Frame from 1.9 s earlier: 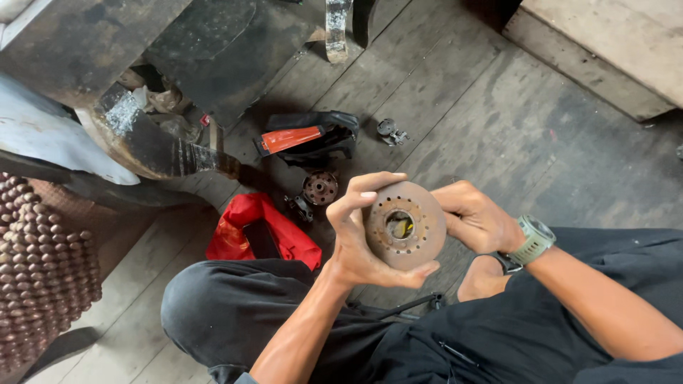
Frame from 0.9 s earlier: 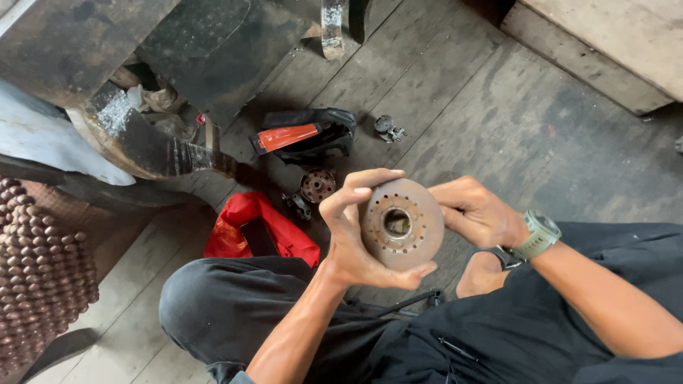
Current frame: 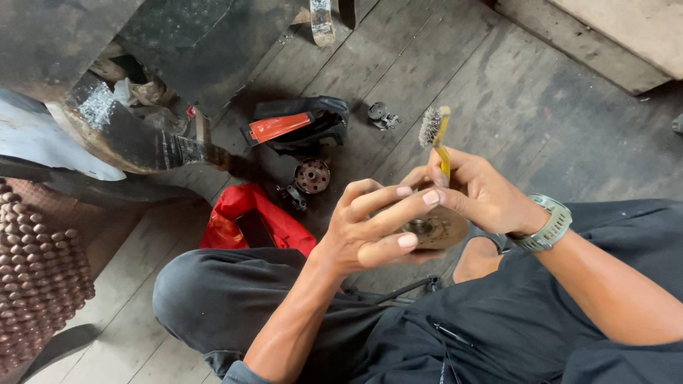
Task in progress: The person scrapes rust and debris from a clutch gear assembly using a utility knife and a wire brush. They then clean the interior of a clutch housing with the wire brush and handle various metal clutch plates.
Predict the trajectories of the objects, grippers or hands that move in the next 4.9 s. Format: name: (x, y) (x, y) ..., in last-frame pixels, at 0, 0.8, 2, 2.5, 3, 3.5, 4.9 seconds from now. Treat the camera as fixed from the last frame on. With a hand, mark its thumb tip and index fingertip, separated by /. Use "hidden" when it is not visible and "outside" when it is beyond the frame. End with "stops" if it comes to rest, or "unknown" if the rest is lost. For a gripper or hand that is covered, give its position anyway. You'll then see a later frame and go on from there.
rusty clutch gear with round flange: (429, 222) (407, 190) (404, 186) (407, 187) (403, 186) (403, 186) (376, 173)
yellow-handled wire brush: (441, 149) (455, 129) (466, 142) (473, 143) (469, 143) (469, 145) (422, 128)
left hand: (441, 257)/(417, 241) (433, 230)/(421, 193) (425, 229)/(412, 194) (426, 233)/(413, 196) (426, 232)/(410, 194) (427, 230)/(411, 194) (358, 164)/(362, 149)
right hand: (434, 190)/(450, 186) (436, 176)/(450, 170) (428, 194)/(459, 176) (425, 201)/(464, 177) (433, 198)/(468, 176) (424, 200)/(463, 178) (394, 174)/(421, 163)

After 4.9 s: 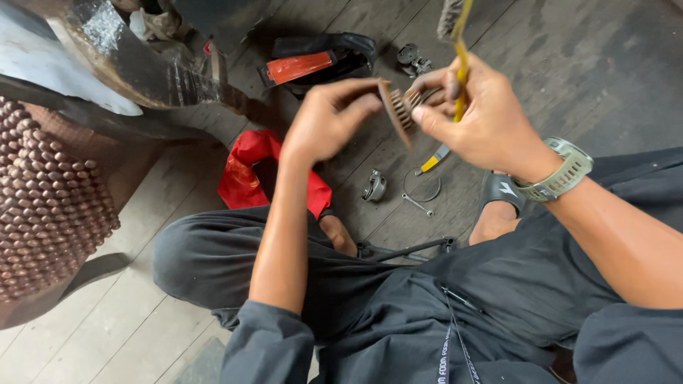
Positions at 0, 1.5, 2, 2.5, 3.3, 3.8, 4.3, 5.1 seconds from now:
rusty clutch gear with round flange: (399, 111) (543, 35) (450, 113) (410, 153) (412, 164) (412, 165) (413, 166) (406, 151)
yellow-handled wire brush: (460, 53) outside (543, 71) (433, 158) (428, 158) (423, 164) (414, 174) (467, 92)
round metal clutch housing: hidden (378, 90) (404, 148) (407, 156) (413, 163) (414, 166) (416, 166) (407, 150)
left hand: (380, 101)/(386, 84) (381, 136)/(342, 64) (365, 153)/(394, 98) (358, 138)/(416, 107) (361, 142)/(424, 114) (361, 143)/(426, 115) (367, 141)/(428, 118) (354, 134)/(410, 108)
right hand: (419, 112)/(454, 98) (567, 48)/(651, 25) (474, 126)/(535, 109) (428, 171)/(455, 158) (425, 184)/(444, 161) (419, 191)/(446, 163) (425, 179)/(443, 169) (451, 128)/(487, 117)

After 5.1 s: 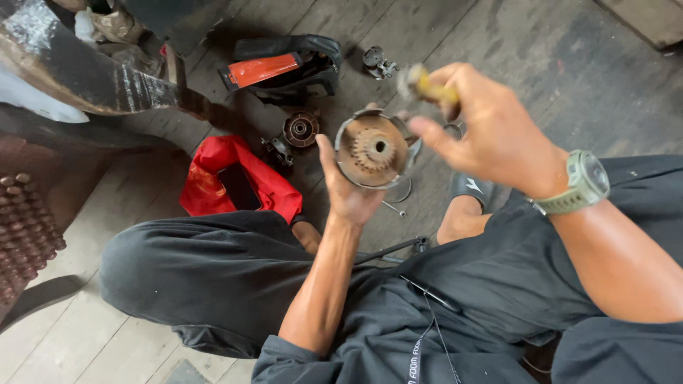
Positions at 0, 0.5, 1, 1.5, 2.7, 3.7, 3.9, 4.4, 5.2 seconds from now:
rusty clutch gear with round flange: (374, 150) (367, 143) (354, 131) (348, 132) (382, 161) (372, 185) (380, 198) (375, 183) (380, 181)
yellow-handled wire brush: (430, 89) (456, 68) (446, 115) (477, 60) (494, 105) (470, 117) (457, 120) (477, 92) (472, 84)
round metal clutch housing: (375, 149) (366, 143) (353, 131) (348, 132) (382, 161) (371, 185) (379, 197) (373, 184) (378, 180)
grooved clutch friction ring: (454, 131) (454, 131) (451, 135) (469, 62) (487, 155) (455, 131) (442, 133) (416, 120) (424, 123)
left hand: (319, 134)/(376, 107) (314, 130)/(370, 103) (302, 121)/(357, 88) (297, 122)/(352, 93) (332, 138)/(397, 114) (327, 166)/(388, 127) (345, 202)/(372, 146) (341, 169)/(402, 156) (344, 164)/(399, 127)
right hand: (416, 125)/(450, 113) (438, 109)/(464, 89) (432, 150)/(457, 126) (505, 54)/(481, 67) (552, 155)/(486, 146) (503, 88)/(468, 129) (482, 86)/(459, 130) (489, 97)/(494, 91) (456, 113)/(464, 94)

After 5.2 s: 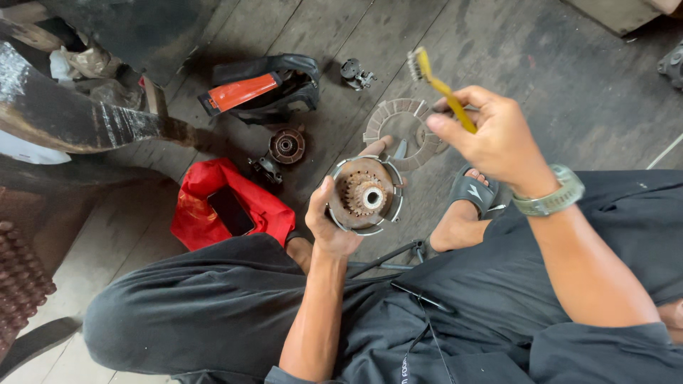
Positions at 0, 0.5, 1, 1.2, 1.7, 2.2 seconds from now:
rusty clutch gear with round flange: (365, 194) (355, 178) (372, 180) stops
yellow-handled wire brush: (444, 92) (448, 91) (404, 133) (402, 135) (402, 147) (376, 176)
round metal clutch housing: (364, 194) (356, 178) (367, 179) stops
grooved clutch friction ring: (402, 134) (401, 147) (369, 180) stops
left hand: (328, 182)/(378, 140) (298, 164)/(364, 128) (317, 163)/(373, 129) (323, 163)/(377, 130) (326, 163)/(375, 144) (323, 156)/(374, 131)
right hand: (433, 121)/(438, 102) (433, 131)/(442, 122) (395, 162)/(398, 149) (395, 162)/(398, 150) (395, 165)/(397, 151) (371, 229)/(395, 166)

